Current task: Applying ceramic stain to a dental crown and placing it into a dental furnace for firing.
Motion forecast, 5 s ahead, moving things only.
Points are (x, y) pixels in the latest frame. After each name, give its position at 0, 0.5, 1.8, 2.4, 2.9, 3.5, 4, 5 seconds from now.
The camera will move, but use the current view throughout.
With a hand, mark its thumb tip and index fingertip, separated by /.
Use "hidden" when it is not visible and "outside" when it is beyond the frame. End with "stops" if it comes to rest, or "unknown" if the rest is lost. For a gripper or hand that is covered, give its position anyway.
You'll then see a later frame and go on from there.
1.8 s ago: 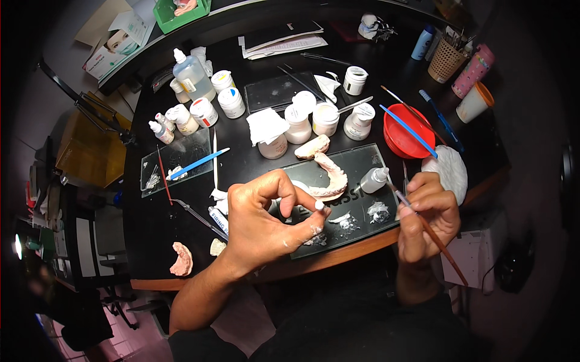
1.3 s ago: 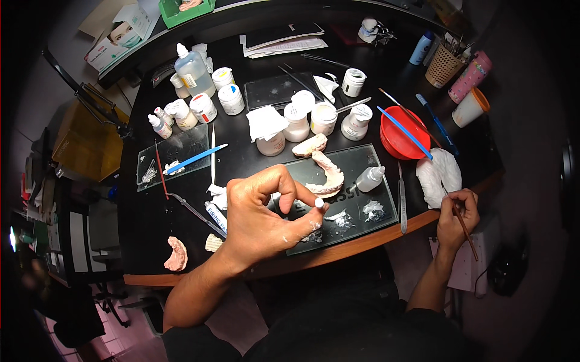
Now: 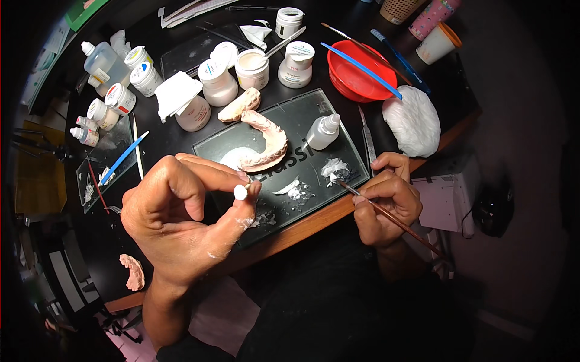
fine brush with reddish-brown handle: (388, 215) (386, 215) (368, 228) (366, 229) (366, 230) (365, 231) (365, 231) (355, 244)
small white dental crown on a peg: (240, 192) (242, 192) (255, 195) stops
left hand: (247, 188)/(194, 215) (248, 187)/(196, 214) (252, 196)/(203, 223) unknown
right hand: (358, 198)/(366, 197) (358, 198)/(365, 196) (315, 218)/(324, 207) (313, 214)/(324, 206) (309, 216)/(321, 207) (307, 219)/(322, 206) (308, 219)/(323, 207) (314, 225)/(317, 215)

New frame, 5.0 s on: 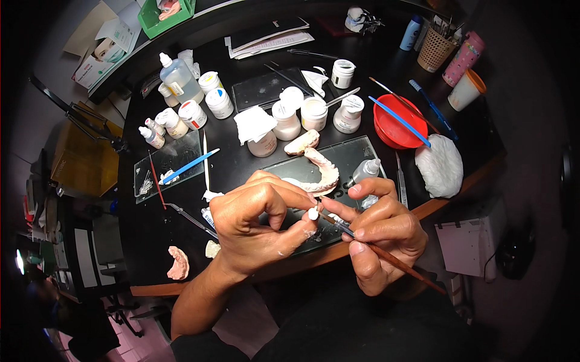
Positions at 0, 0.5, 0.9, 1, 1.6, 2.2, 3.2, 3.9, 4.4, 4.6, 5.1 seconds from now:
fine brush with reddish-brown handle: (382, 253) (382, 254) (382, 255) (382, 254) (382, 253) (380, 255) (363, 271) (364, 269) (364, 271) (356, 280) (367, 260)
small white dental crown on a peg: (313, 214) (312, 215) (313, 215) (313, 215) (313, 216) (313, 218) (302, 216) (304, 216) (291, 203) stops
right hand: (353, 238)/(358, 228) (351, 237)/(357, 229) (351, 241)/(358, 230) (351, 240)/(358, 230) (350, 236)/(357, 227) (358, 242)/(367, 229) (330, 254)/(341, 249) (330, 249)/(340, 249) (332, 248)/(343, 248) (326, 255)/(333, 257) (336, 241)/(344, 232)

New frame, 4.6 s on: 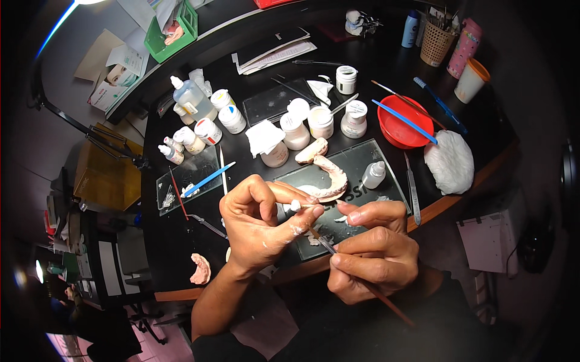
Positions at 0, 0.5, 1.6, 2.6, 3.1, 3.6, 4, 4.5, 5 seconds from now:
fine brush with reddish-brown handle: (361, 279) (370, 259) (362, 267) (369, 261) (384, 246) (390, 243) (389, 247) (389, 246) (393, 242)
small white dental crown on a peg: (295, 205) (299, 208) (300, 211) (301, 213) (315, 218) (322, 220) stops
left hand: (313, 211)/(267, 216) (311, 214)/(267, 219) (312, 218)/(267, 220) (312, 219)/(267, 222) (320, 219)/(275, 227) (325, 223)/(281, 234) stops
right hand: (333, 256)/(337, 257) (341, 242)/(346, 233) (335, 250)/(339, 243) (335, 245)/(345, 240) (359, 239)/(365, 230) (365, 237)/(369, 231) (363, 242)/(365, 235) (363, 240)/(367, 233) (365, 236)/(369, 229)

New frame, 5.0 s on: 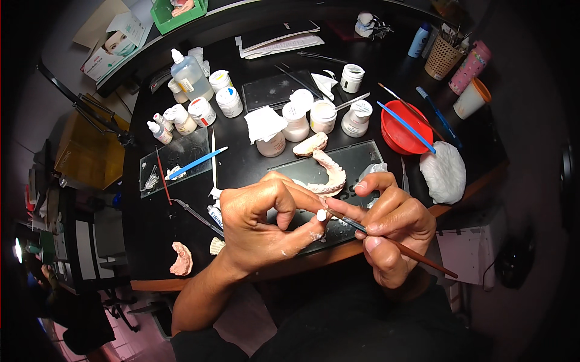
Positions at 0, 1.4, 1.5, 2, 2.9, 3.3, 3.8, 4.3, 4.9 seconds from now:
fine brush with reddish-brown handle: (392, 244) (454, 161) (433, 138) (413, 127) (412, 117) stops
small white dental crown on a peg: (322, 214) (299, 190) (302, 188) (297, 225) (302, 222) (300, 221) (311, 202) (369, 203) (293, 249)
small cream honeycomb firing tray: (217, 246) (217, 246) (217, 246) (217, 246) (217, 246) (217, 246) (217, 246) (217, 246) (238, 253)
left hand: (320, 218)/(280, 229) (304, 194)/(268, 200) (301, 192)/(267, 197) (301, 233)/(262, 238) (312, 247)/(269, 207) (308, 242)/(267, 204) (187, 266)/(172, 271) (206, 247)/(197, 227) (242, 264)/(225, 245)
right hand: (366, 236)/(372, 230) (444, 148)/(445, 141) (420, 123)/(421, 118) (405, 112)/(397, 110) (315, 231)/(306, 228) (309, 226)/(305, 226) (323, 220)/(321, 215) (365, 216)/(366, 209) (303, 256)/(298, 251)

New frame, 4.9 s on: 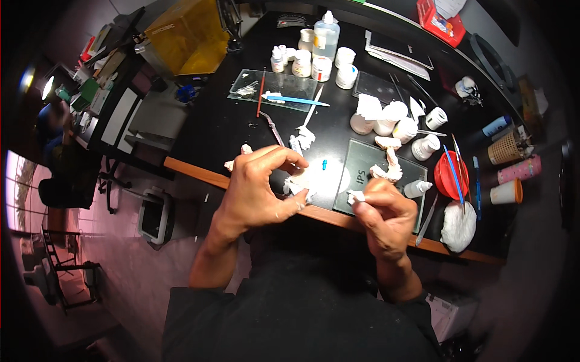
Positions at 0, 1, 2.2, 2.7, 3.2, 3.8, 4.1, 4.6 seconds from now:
small white dental crown on a peg: (353, 196) (349, 197) (244, 93) (92, 163) (50, 285) (63, 311) (62, 309) (46, 286)
small cream honeycomb firing tray: (304, 179) (338, 203) (233, 93) (88, 168) (51, 287) (62, 312) (61, 310) (46, 286)
left hand: (299, 190)/(300, 167) (332, 216)/(339, 165) (244, 111)/(228, 76) (101, 178)/(83, 157) (57, 290)/(46, 283) (65, 311)/(61, 314) (63, 308)/(61, 312) (47, 286)/(45, 286)
right hand: (355, 206)/(356, 200) (344, 209)/(343, 201) (317, 143)/(319, 132) (136, 163)/(136, 156) (43, 251)/(42, 250) (45, 270)/(46, 270) (41, 287)/(41, 287) (39, 259)/(40, 259)

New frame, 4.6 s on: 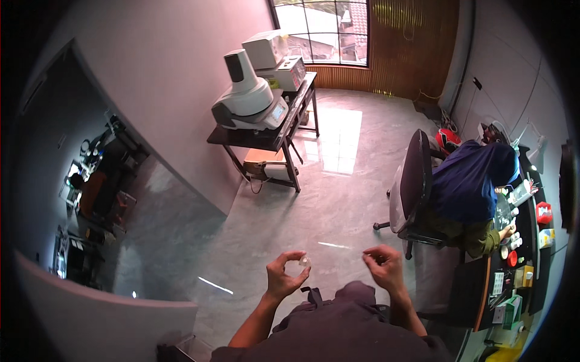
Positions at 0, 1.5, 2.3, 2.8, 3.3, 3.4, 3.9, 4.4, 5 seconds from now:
small white dental crown on a peg: (304, 261) (314, 72) (315, 69) (318, 69) (320, 67) (320, 66) (321, 65) (321, 64) (314, 69)
small cream honeycomb firing tray: (304, 262) (314, 72) (316, 69) (319, 69) (321, 67) (321, 66) (321, 65) (321, 64) (315, 69)
left hand: (307, 266)/(299, 252) (315, 75)/(311, 68) (320, 71)/(312, 69) (323, 69)/(315, 68) (323, 68)/(316, 67) (323, 67)/(317, 66) (324, 66)/(318, 65) (324, 65)/(317, 63) (318, 70)/(312, 68)
right hand: (363, 257)/(363, 254) (329, 82)/(329, 78) (307, 85)/(302, 81) (306, 85)/(300, 82) (305, 81)/(300, 76) (305, 81)/(300, 77) (307, 80)/(300, 76) (308, 80)/(302, 77) (344, 91)/(344, 93)

